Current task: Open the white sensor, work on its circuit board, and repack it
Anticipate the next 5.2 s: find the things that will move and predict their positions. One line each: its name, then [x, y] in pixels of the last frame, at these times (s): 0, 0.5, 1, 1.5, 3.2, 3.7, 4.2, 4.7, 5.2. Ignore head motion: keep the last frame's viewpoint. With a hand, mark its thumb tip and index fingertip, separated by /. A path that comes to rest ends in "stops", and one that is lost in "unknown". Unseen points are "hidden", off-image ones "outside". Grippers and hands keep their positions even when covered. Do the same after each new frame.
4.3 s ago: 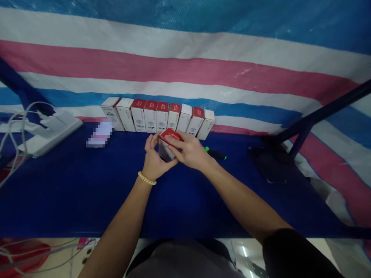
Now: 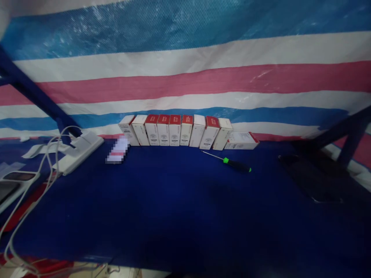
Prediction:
white and red cardboard box: [222, 134] [223, 134] [245, 130] [249, 139] [199, 168] [201, 167] [196, 169] [192, 164] [190, 157]

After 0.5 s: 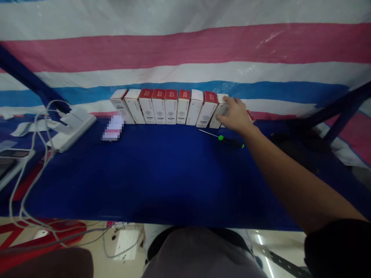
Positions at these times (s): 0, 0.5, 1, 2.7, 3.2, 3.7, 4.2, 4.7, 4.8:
white and red cardboard box: [219, 111] [242, 105] [245, 111] [193, 141] [195, 140] [191, 144] [188, 140] [186, 132] [185, 130]
right hand: [215, 114]/[222, 99] [232, 111]/[257, 101] [240, 129]/[269, 121] unknown

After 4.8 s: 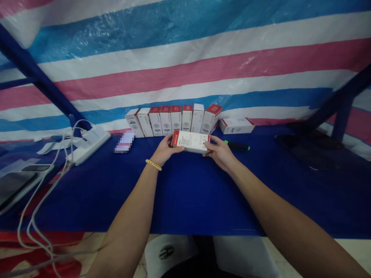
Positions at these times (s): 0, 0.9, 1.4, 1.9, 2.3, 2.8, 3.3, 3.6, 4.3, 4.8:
white and red cardboard box: [191, 142] [195, 146] [193, 150] [196, 149] [196, 147] [195, 146] [194, 143] [191, 144] [192, 146] [195, 150]
left hand: [184, 148]/[178, 134] [194, 159]/[194, 137] [186, 158]/[190, 143] [188, 158]/[189, 140] [190, 158]/[188, 138] [188, 156]/[187, 137] [186, 153]/[187, 135] [185, 152]/[184, 137] [184, 153]/[181, 139] [184, 156]/[178, 136]
right hand: [203, 141]/[203, 136] [205, 152]/[204, 154] [204, 152]/[203, 139] [204, 147]/[204, 140] [206, 142]/[207, 132] [204, 147]/[207, 153] [205, 150]/[198, 139] [206, 148]/[202, 137] [210, 148]/[206, 146] [212, 145]/[207, 145]

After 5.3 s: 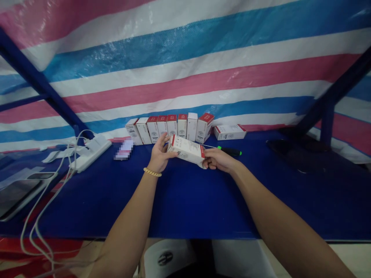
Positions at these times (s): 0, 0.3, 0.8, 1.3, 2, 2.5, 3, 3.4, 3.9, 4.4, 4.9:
white and red cardboard box: [187, 151] [174, 149] [182, 146] [182, 150] [177, 149] [175, 148] [182, 146] [184, 146] [153, 139] [155, 148] [174, 151]
white sensor with telescopic antenna: hidden hidden hidden hidden hidden hidden hidden hidden [207, 140] [204, 151] [205, 148]
left hand: [178, 152]/[167, 131] [166, 138]/[155, 122] [191, 149]/[173, 131] [181, 145]/[175, 138] [167, 139]/[162, 141] [163, 140]/[160, 142] [174, 141]/[165, 139] [175, 142]/[166, 138] [137, 138]/[138, 134] [142, 137]/[147, 134] [163, 154]/[159, 140]
right hand: [200, 155]/[198, 157] [190, 156]/[184, 161] [191, 151]/[182, 151] [188, 152]/[183, 152] [191, 148]/[187, 151] [190, 152]/[192, 157] [194, 148]/[192, 150] [196, 147]/[194, 147] [218, 137]/[215, 143] [212, 142]/[214, 149] [213, 142]/[214, 145]

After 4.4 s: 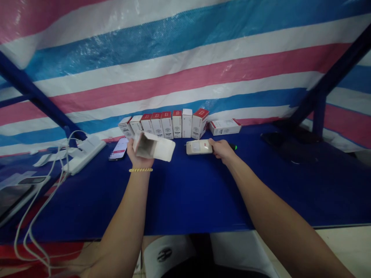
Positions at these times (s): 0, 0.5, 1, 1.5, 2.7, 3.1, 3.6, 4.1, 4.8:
white and red cardboard box: [150, 146] [170, 148] [153, 140] [145, 129] [162, 140] stops
white sensor with telescopic antenna: [199, 147] [201, 144] [199, 145] [197, 145] [191, 149] [193, 155] [192, 156] [195, 147] [188, 155]
left hand: [135, 135]/[140, 133] [159, 152]/[154, 138] [154, 159]/[154, 143] [159, 145]/[149, 136] [166, 142]/[162, 137] [191, 163]/[188, 143] [194, 165]/[187, 140] [192, 161]/[178, 134] [188, 163]/[187, 147]
right hand: [207, 137]/[210, 145] [208, 138]/[210, 140] [206, 141]/[209, 140] [203, 142]/[207, 141] [199, 149]/[200, 144] [198, 152]/[197, 145] [194, 169]/[190, 148] [195, 161]/[193, 142] [191, 151]/[191, 149]

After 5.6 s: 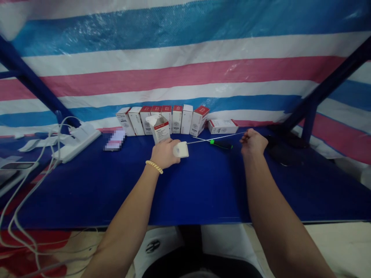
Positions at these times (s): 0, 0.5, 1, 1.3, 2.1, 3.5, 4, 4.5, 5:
white sensor with telescopic antenna: [181, 150] [183, 141] [200, 144] [200, 148] [201, 147] [192, 159] [188, 154] [187, 151] [183, 142]
left hand: [177, 158]/[179, 143] [183, 149]/[178, 134] [196, 150]/[189, 136] [199, 161]/[193, 141] [198, 160]/[193, 147] [188, 174]/[186, 154] [185, 168]/[179, 149] [186, 163]/[183, 144] [184, 155]/[178, 137]
right hand: [247, 129]/[248, 129] [181, 142]/[182, 142] [212, 126]/[197, 132] [208, 133]/[196, 136] [211, 131]/[199, 135] [258, 129]/[259, 127] [252, 130]/[251, 129] [237, 130]/[235, 129] [229, 127]/[222, 126]

